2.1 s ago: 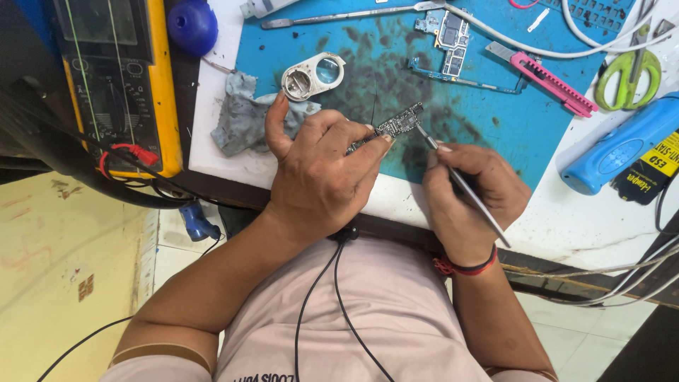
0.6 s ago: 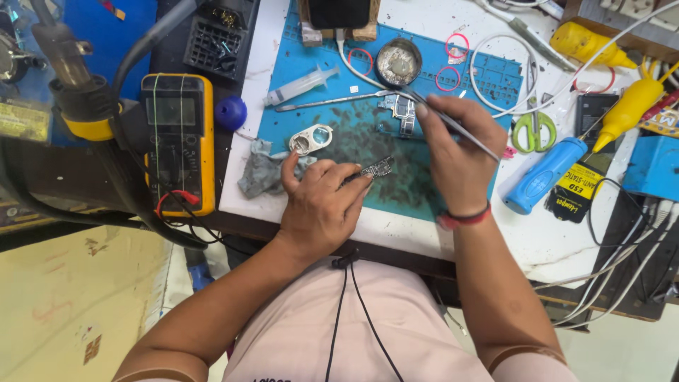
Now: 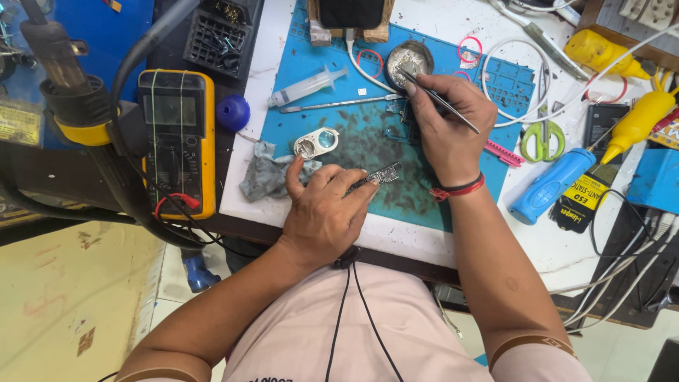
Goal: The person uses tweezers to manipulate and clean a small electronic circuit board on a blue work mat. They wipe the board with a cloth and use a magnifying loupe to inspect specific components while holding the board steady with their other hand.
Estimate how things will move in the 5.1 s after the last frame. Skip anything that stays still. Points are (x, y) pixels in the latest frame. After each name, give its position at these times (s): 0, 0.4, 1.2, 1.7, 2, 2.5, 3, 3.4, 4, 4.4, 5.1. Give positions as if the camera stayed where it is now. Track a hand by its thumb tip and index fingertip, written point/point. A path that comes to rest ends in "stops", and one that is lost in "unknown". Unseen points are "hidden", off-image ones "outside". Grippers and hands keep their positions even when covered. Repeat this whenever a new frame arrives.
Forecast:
metal tweezers: (438, 101) (472, 157) (427, 213) (428, 211) (425, 212) (418, 216) (405, 213) stops
left hand: (368, 200)/(374, 187) (367, 196)/(374, 184) (364, 192)/(376, 178) stops
right hand: (413, 87)/(422, 80) (439, 147)/(445, 136) (409, 202)/(414, 194) (410, 199)/(414, 194) (409, 200)/(412, 194) (405, 211)/(410, 195) (400, 212)/(400, 198) stops

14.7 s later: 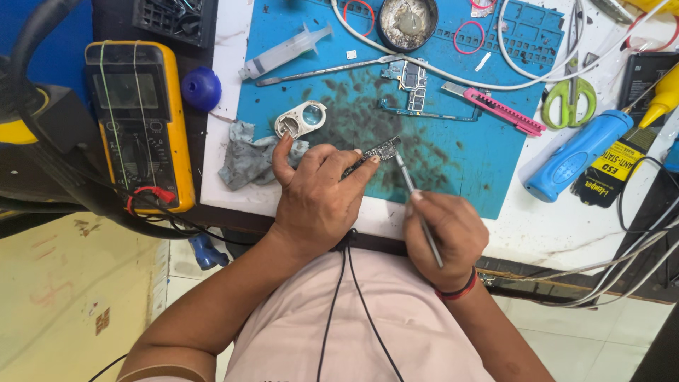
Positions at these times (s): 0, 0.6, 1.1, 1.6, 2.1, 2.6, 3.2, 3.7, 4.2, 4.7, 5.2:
metal tweezers: (419, 210) (437, 214) (425, 208) (430, 203) (431, 202) (431, 202) (429, 202) stops
small narrow black circuit board: (370, 155) (362, 145) (357, 139) stops
left hand: (362, 178)/(374, 161) (350, 171)/(371, 141) (363, 172)/(361, 143) (355, 170)/(363, 148) unknown
right hand: (415, 206)/(419, 197) (426, 200)/(437, 187) (411, 200)/(416, 188) (412, 193)/(414, 183) (412, 192)/(414, 184) (411, 193)/(413, 184) (411, 192)/(413, 182) stops

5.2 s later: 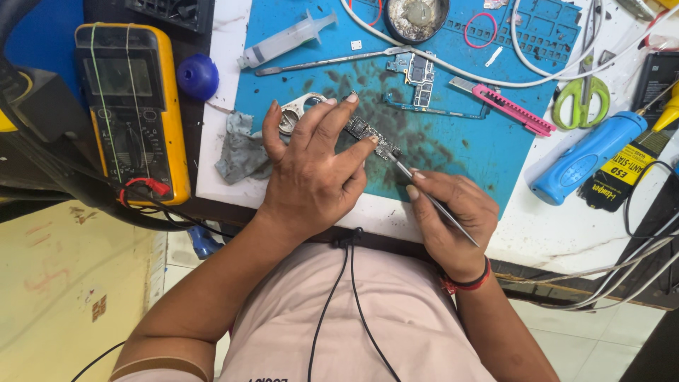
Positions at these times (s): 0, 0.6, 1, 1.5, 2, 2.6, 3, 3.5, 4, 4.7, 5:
metal tweezers: (433, 199) (439, 201) (438, 203) (438, 204) (435, 203) (435, 203) (436, 201) (434, 203) (433, 202) (454, 196) (454, 196)
grey-blue cleaning cloth: (243, 151) (243, 151) (243, 151) (243, 151) (243, 151) (243, 151) (243, 151) (243, 151) (243, 151) (243, 151) (255, 137)
right hand: (414, 189)/(418, 177) (417, 191)/(420, 182) (419, 189)/(422, 180) (418, 192)/(420, 184) (418, 191)/(421, 183) (417, 192)/(420, 182) (417, 190)/(420, 180) (417, 191)/(420, 182) (417, 191)/(419, 180) (439, 184)/(445, 172) (438, 186)/(447, 170)

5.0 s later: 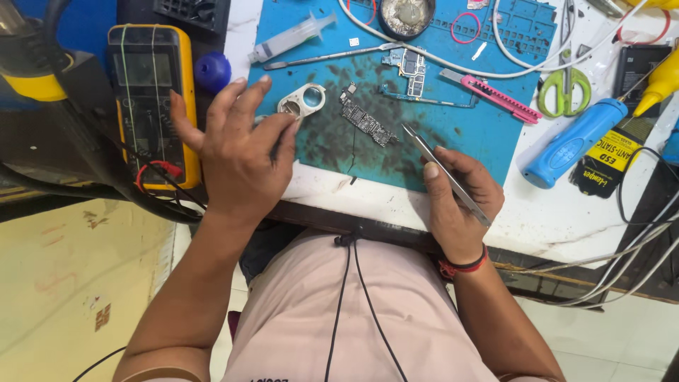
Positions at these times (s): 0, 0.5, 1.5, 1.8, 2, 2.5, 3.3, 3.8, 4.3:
metal tweezers: (447, 175) (411, 199) (414, 199) (414, 198) (417, 205) (445, 198) (413, 193) (411, 189) (406, 189)
grey-blue cleaning cloth: (262, 125) (323, 180) (329, 180) (331, 180) (337, 188) (372, 212) (370, 162) (377, 161) (376, 160)
left hand: (297, 126)/(288, 117) (323, 154)/(323, 147) unknown
right hand: (431, 166)/(438, 152) (392, 203)/(394, 183) (396, 202)/(400, 187) (395, 201)/(398, 187) (398, 207)/(397, 195) (438, 203)/(436, 188) (403, 189)/(399, 171) (399, 185)/(397, 168) (396, 186)/(395, 171)

